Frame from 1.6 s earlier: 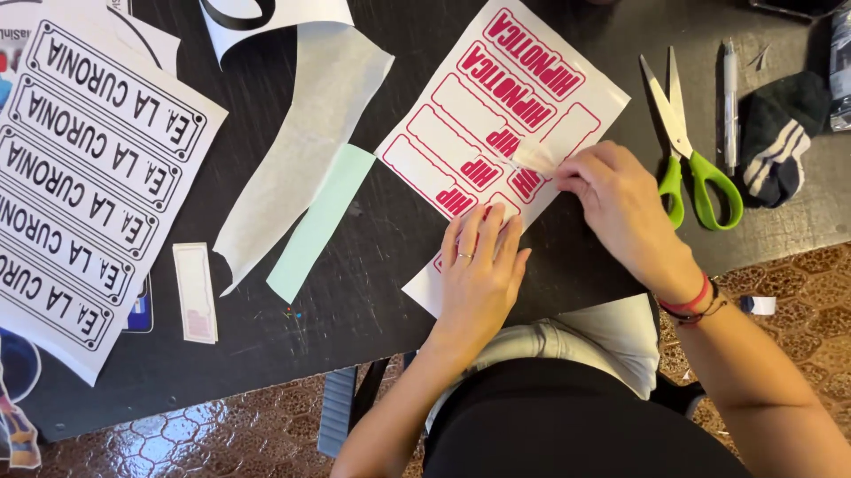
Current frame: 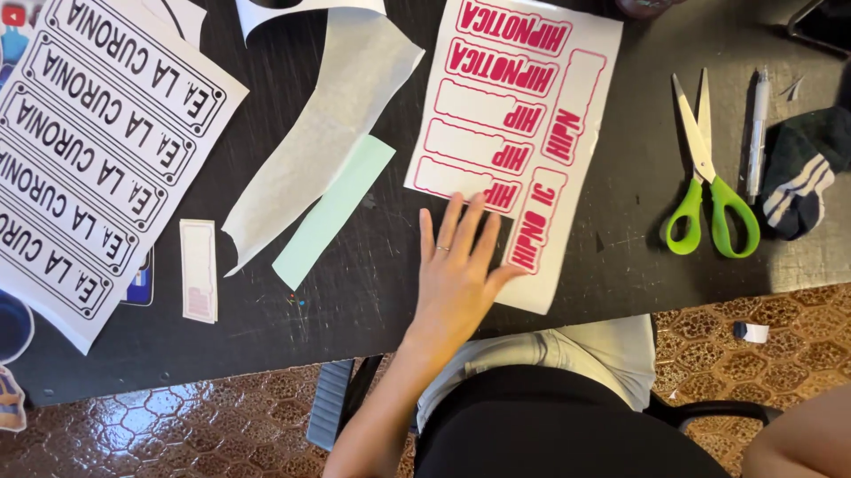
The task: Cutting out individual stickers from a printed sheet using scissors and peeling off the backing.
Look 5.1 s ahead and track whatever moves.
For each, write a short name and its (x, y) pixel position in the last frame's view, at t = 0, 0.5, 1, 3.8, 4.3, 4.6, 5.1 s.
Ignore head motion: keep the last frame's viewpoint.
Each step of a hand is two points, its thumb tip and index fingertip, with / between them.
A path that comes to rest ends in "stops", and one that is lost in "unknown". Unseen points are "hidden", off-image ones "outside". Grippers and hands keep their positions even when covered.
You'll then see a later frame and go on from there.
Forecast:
pink HIPNOTICA sticker sheet: (512, 133) (519, 140) (516, 142) (516, 142) (516, 142) (518, 131) (505, 50)
glossy white rectangular sheet: hidden hidden hidden outside outside (472, 20) (427, 188)
left hand: (530, 270)/(497, 215) (559, 281)/(526, 221) (247, 185)/(228, 171) outside unknown

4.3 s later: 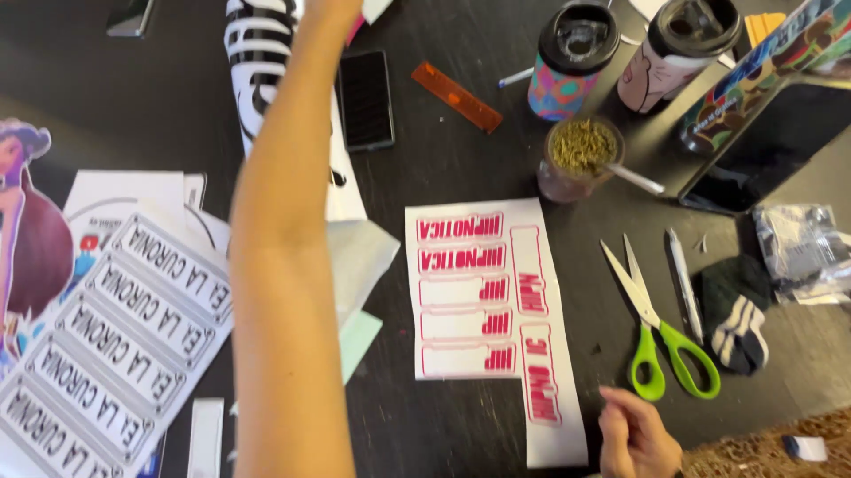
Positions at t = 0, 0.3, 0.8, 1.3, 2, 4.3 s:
pink HIPNOTICA sticker sheet: (488, 309) (483, 307) (461, 249) (477, 322) stops
glossy white rectangular sheet: (447, 161) (435, 225) (407, 374) outside (477, 473) (428, 428)
right hand: (616, 403)/(606, 391) (543, 406)/(545, 374) (515, 318)/(495, 290) (530, 394)/(520, 365) (600, 430)/(610, 440) unknown

